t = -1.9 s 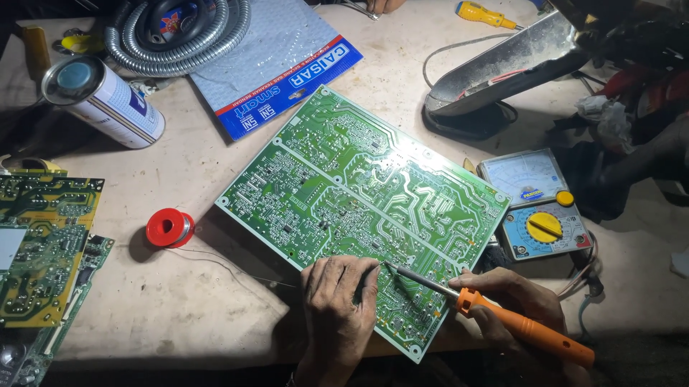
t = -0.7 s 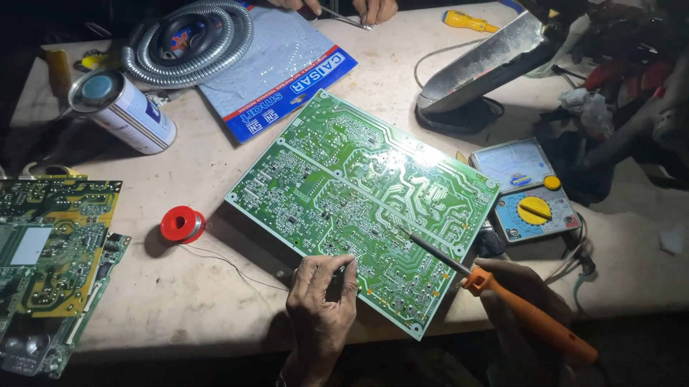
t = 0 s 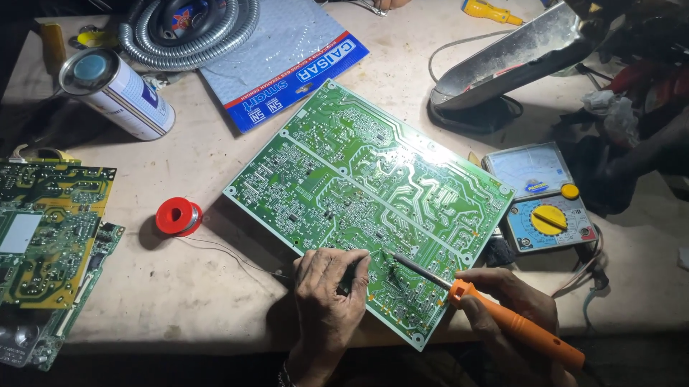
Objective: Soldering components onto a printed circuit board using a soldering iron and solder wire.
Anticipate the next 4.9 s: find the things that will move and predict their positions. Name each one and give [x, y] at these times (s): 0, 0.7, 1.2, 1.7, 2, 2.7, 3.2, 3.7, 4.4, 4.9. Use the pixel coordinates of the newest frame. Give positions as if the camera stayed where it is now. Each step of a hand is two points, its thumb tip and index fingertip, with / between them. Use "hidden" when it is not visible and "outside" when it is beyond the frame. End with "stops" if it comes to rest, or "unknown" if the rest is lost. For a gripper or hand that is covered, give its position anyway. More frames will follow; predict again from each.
thin solder wire strand: [245, 264] [246, 262] [246, 264] [247, 265] [247, 265] [249, 262] [251, 258] [257, 256] stops

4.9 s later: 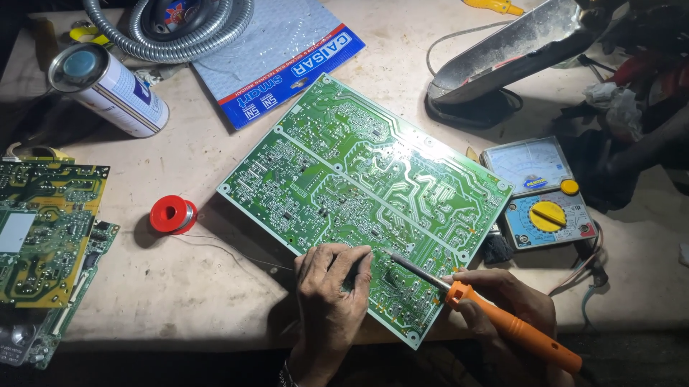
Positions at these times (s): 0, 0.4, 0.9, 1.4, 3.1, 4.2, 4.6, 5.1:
orange-handled soldering iron: [482, 307] [480, 309] [479, 307] [488, 310] [555, 334] [509, 329] [523, 360] [512, 370]
thin solder wire strand: [251, 258] [252, 258] [253, 258] [254, 257] [197, 267] [263, 280] [282, 290] [283, 286]
red solder spool: [172, 215] [172, 215] [172, 215] [172, 215] [172, 215] [172, 215] [197, 230] [199, 232]
left hand: [370, 253]/[368, 250] [370, 254]/[370, 251] [369, 254]/[368, 251] [372, 257]/[371, 255] [279, 244]/[279, 236] [370, 304]/[372, 292] [397, 322]/[395, 313] [392, 300]/[388, 296]
right hand: [462, 302]/[459, 278] [455, 302]/[457, 281] [455, 304]/[456, 281] [468, 302]/[466, 282] [564, 336]/[560, 307] [500, 324]/[492, 302] [521, 353]/[515, 335] [499, 357]/[491, 349]

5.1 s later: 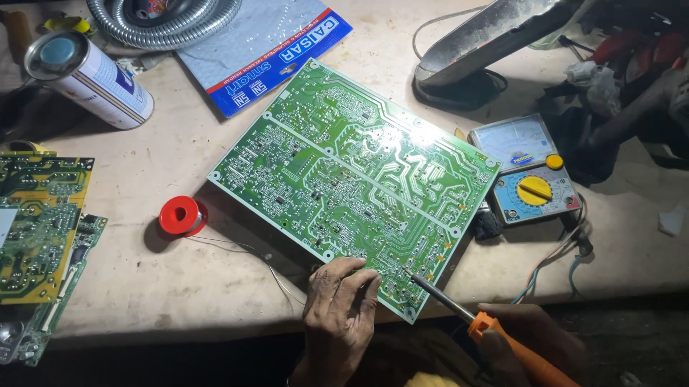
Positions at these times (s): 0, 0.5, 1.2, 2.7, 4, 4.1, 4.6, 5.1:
orange-handled soldering iron: [494, 334] [483, 332] [479, 336] [475, 329] [481, 328] [481, 328] [489, 324] [474, 322]
left hand: [378, 276]/[374, 272] [377, 275]/[374, 273] [378, 275]/[374, 274] [373, 272]/[369, 270] [376, 270]/[372, 271] [376, 270]/[372, 271] [369, 269]/[365, 267] [367, 266]/[363, 264]
right hand: [481, 323]/[474, 316] [470, 321]/[466, 316] [463, 329]/[461, 320] [456, 321]/[458, 311] [464, 316]/[463, 307] [462, 316]/[463, 308] [476, 315]/[473, 303] [454, 314]/[453, 300]

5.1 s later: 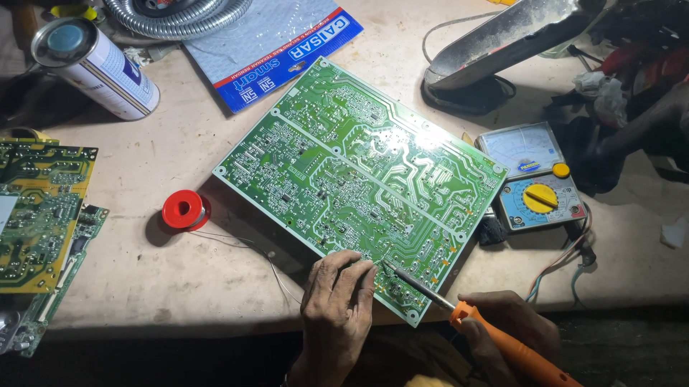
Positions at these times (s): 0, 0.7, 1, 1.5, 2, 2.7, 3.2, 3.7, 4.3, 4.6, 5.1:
left hand: [373, 266]/[370, 264] [373, 265]/[371, 264] [372, 265]/[370, 264] [371, 265]/[369, 265] [378, 264]/[374, 264] [378, 262]/[375, 262] [362, 258]/[358, 255] [373, 260]/[371, 257] stops
right hand: [460, 317]/[459, 303] [456, 317]/[454, 306] [457, 318]/[456, 306] [458, 318]/[458, 305] [461, 314]/[460, 305] [460, 316]/[459, 305] [475, 308]/[472, 296] [469, 309]/[468, 298] [468, 312]/[464, 300] [464, 313]/[462, 300] [460, 311]/[459, 300]

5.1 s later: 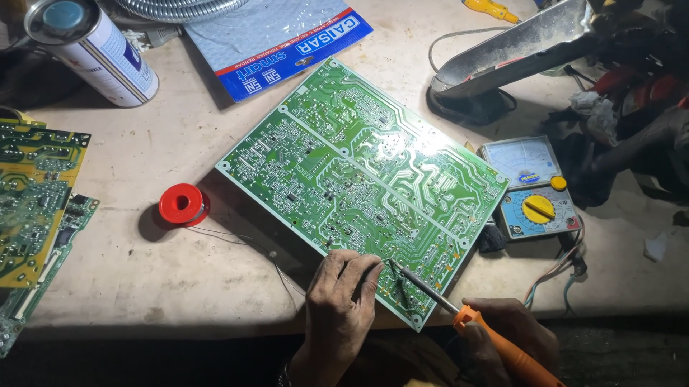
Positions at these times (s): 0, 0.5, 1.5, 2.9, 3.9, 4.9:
orange-handled soldering iron: [477, 327] [478, 335] [490, 344] [489, 335] [499, 333] [505, 333]
right hand: [466, 317]/[464, 307] [466, 325]/[463, 315] [472, 331]/[469, 311] [471, 324]/[469, 306] [489, 323]/[481, 308] [499, 322]/[489, 305]

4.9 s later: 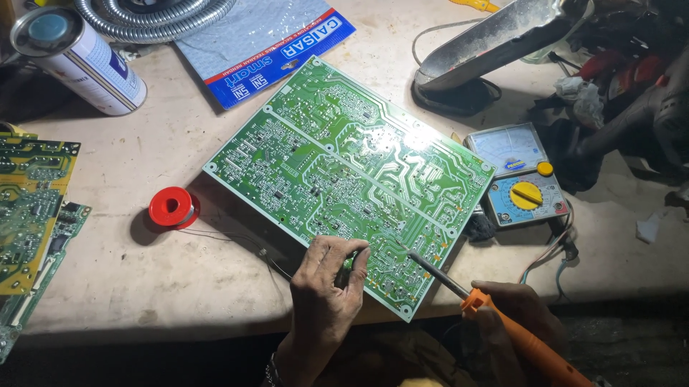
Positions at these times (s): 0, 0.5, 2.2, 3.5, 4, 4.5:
orange-handled soldering iron: [491, 316] [479, 313] [549, 296] [536, 303] [521, 273] [511, 251]
large green circuit board: [349, 181] [349, 181] [360, 181] [350, 183] [346, 182] [350, 196]
thin solder wire strand: [261, 256] [265, 256] [239, 232] [229, 292] hidden hidden
left hand: [368, 249]/[365, 246] [373, 248]/[371, 248] [222, 152]/[220, 154] [192, 231]/[188, 234] [211, 229]/[206, 229] unknown
right hand: [484, 305]/[475, 289] [466, 302]/[459, 291] [524, 325]/[504, 316] [569, 307]/[554, 263] unknown

